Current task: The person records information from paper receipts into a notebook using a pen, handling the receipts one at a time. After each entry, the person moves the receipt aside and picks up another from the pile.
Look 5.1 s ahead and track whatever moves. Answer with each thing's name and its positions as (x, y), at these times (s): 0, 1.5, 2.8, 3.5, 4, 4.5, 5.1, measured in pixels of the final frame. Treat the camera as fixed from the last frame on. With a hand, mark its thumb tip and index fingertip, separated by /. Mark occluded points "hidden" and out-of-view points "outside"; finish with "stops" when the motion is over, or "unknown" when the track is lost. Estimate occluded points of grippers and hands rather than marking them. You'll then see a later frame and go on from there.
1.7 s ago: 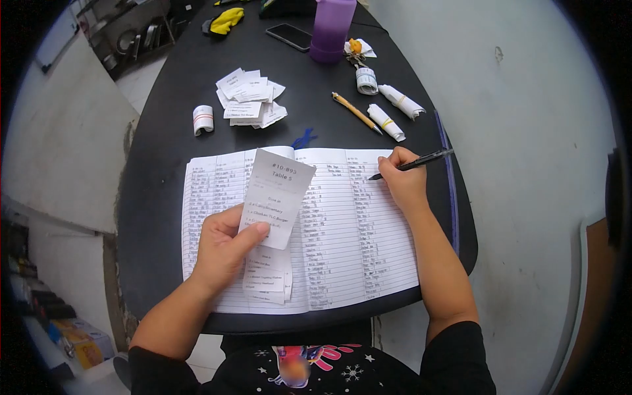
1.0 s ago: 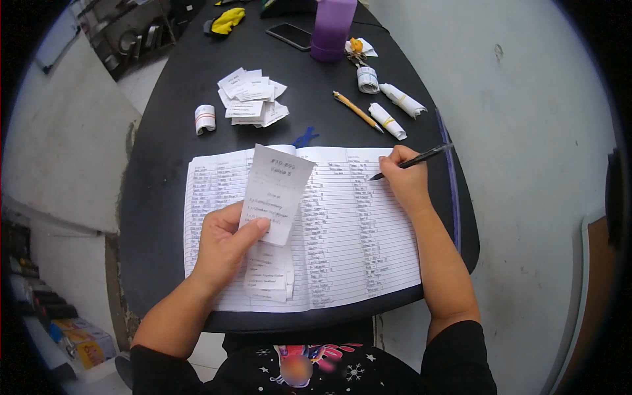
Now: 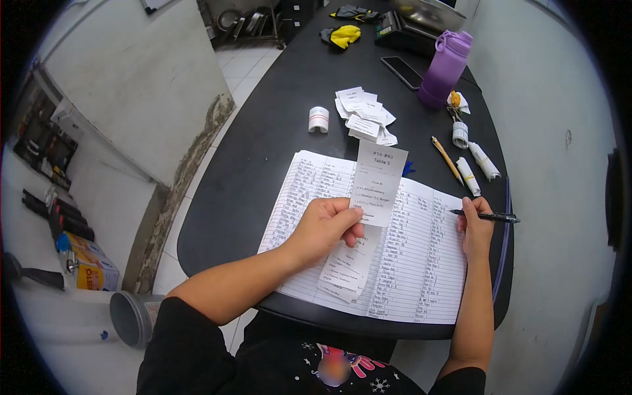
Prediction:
black pen: (486, 216) (483, 307) (482, 296) stops
right hand: (465, 198)/(469, 213) (461, 289)/(465, 305) (460, 279)/(464, 294) (459, 279)/(463, 294) (458, 279)/(461, 294) (462, 280)/(466, 293) (461, 280)/(467, 294)

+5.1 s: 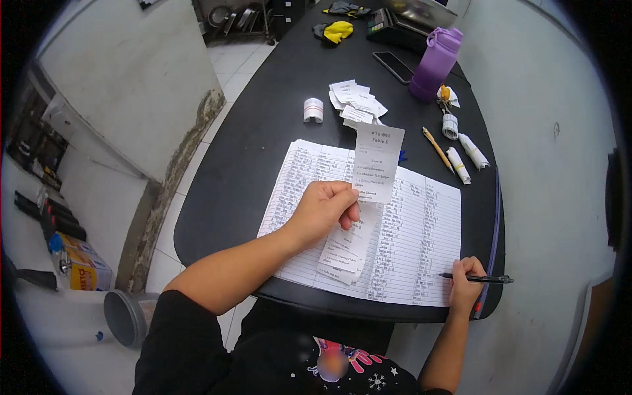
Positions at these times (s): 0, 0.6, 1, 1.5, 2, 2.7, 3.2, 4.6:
black pen: (477, 277) (476, 278) (476, 278) (480, 278) (495, 211) (483, 195) stops
left hand: (356, 193)/(357, 210) (349, 189)/(360, 202) (350, 189)/(351, 205) (350, 187)/(358, 202) (348, 183)/(353, 201) stops
right hand: (455, 263)/(461, 276) (454, 263)/(461, 277) (455, 262)/(460, 275) (461, 260)/(465, 276) (474, 197)/(480, 213) (462, 184)/(469, 197) stops

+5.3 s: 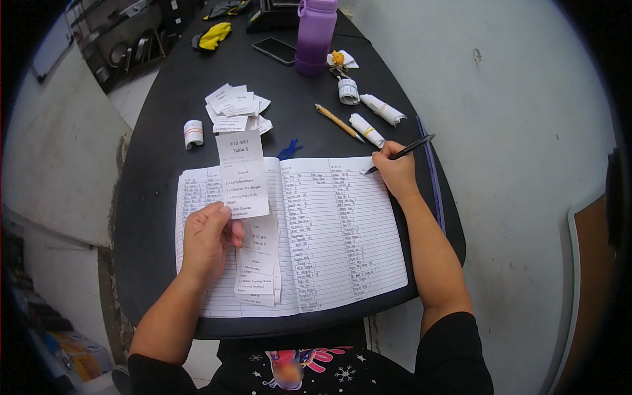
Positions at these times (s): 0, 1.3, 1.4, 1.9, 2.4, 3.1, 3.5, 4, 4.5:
black pen: (400, 154) (402, 155) (403, 155) (403, 155) (404, 155) (410, 155) (408, 155) (413, 154) (418, 156)
Table 5 paper receipt: (243, 174) (242, 175) (242, 175) (242, 175) (242, 174) (243, 174) (242, 174) (242, 170) (201, 129)
left hand: (225, 207)/(239, 222) (226, 207)/(240, 222) (226, 206)/(239, 222) (225, 207)/(238, 223) (225, 206)/(239, 220) (225, 208)/(238, 222) (225, 207)/(238, 222) (228, 208)/(240, 223) (182, 159)/(189, 173)
right hand: (375, 155)/(383, 164) (378, 154)/(386, 164) (378, 155)/(386, 164) (379, 155)/(387, 164) (379, 153)/(388, 165) (385, 155)/(391, 164) (383, 151)/(392, 163) (390, 139)/(395, 154) (393, 140)/(398, 155)

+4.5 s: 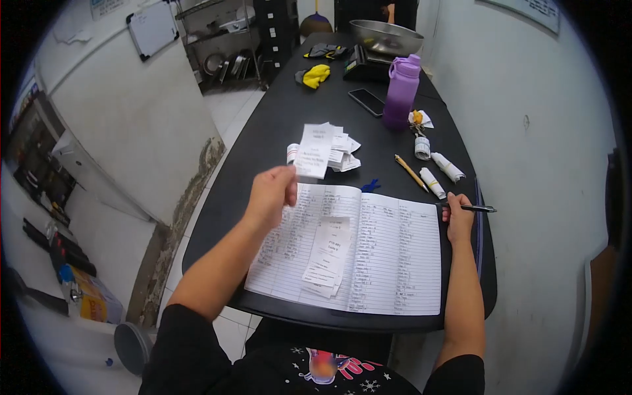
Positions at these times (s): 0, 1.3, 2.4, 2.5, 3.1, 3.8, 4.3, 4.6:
black pen: (467, 207) (358, 251) (363, 247) (367, 245) (382, 246) (373, 150) (373, 179) (363, 230)
Table 5 paper receipt: (314, 151) (326, 140) (326, 140) (326, 140) (326, 140) (326, 140) hidden hidden
short Table 9 paper receipt: (330, 253) (330, 253) (332, 234) (335, 234) (352, 226) (363, 152) (334, 141) (334, 141)
long Table 9 paper receipt: (322, 276) (322, 276) (322, 261) (328, 262) (335, 250) (324, 221) (319, 213) (333, 213)
left hand: (296, 168)/(298, 179) (307, 251)/(318, 223) (323, 214)/(320, 219) (326, 215)/(323, 225) (330, 213)/(326, 230) (316, 214)/(320, 200) (311, 203)/(310, 183) (322, 202)/(323, 193)
right hand: (450, 192)/(452, 205) (345, 253)/(351, 239) (343, 230)/(354, 224) (347, 229)/(357, 224) (368, 218)/(377, 215) (360, 143)/(368, 140) (346, 169)/(355, 168) (343, 216)/(360, 209)

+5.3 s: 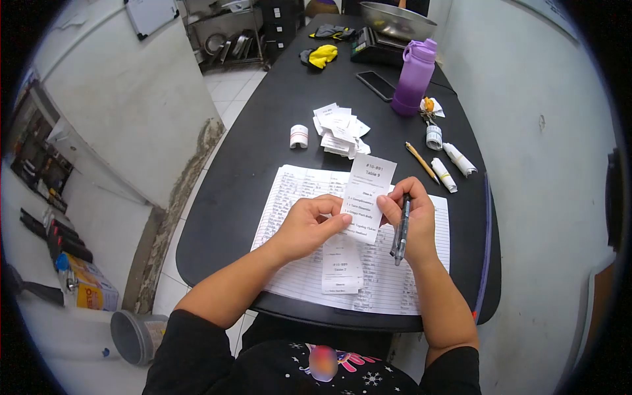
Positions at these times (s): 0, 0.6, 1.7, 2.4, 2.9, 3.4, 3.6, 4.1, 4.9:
black pen: (402, 228) (399, 232) (475, 213) (480, 211) (480, 212) (478, 211) (475, 211) (470, 207) (455, 215)
long Table 9 paper receipt: (365, 198) (361, 200) (345, 191) stops
left hand: (349, 219)/(352, 220) (350, 219)/(355, 214) (334, 206)/(343, 205) (333, 204)/(342, 205) (334, 206)/(344, 203) (336, 207)/(344, 207) stops
right hand: (380, 197)/(391, 198) (383, 195)/(391, 197) (456, 198)/(461, 210) (485, 193)/(472, 208) (491, 194)/(472, 211) (484, 194)/(470, 209) (467, 195)/(466, 207) (450, 195)/(456, 208) (433, 207)/(439, 219)

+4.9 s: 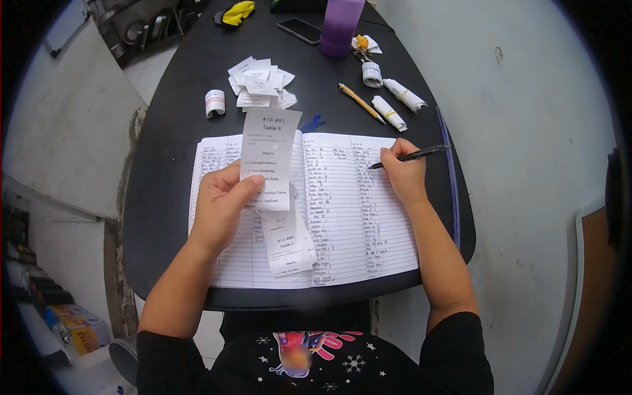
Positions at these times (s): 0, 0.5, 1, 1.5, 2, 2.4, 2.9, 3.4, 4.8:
black pen: (410, 157) (408, 158) (412, 155) (412, 155) (411, 154) (411, 155) (425, 161) (441, 243) (438, 236)
long Table 9 paper receipt: (268, 159) (268, 160) (270, 150) (272, 150) (267, 150) stops
left hand: (260, 180)/(272, 176) (261, 177)/(272, 176) (264, 173)/(275, 174) (266, 174)/(265, 156) (264, 180)/(261, 149) (258, 185)/(264, 155) stops
right hand: (382, 152)/(392, 164) (380, 152)/(392, 164) (385, 146)/(396, 159) (385, 146)/(396, 159) (384, 147)/(396, 159) (384, 146)/(396, 159) (396, 152)/(407, 166) (413, 230)/(421, 244) (410, 225)/(416, 238)

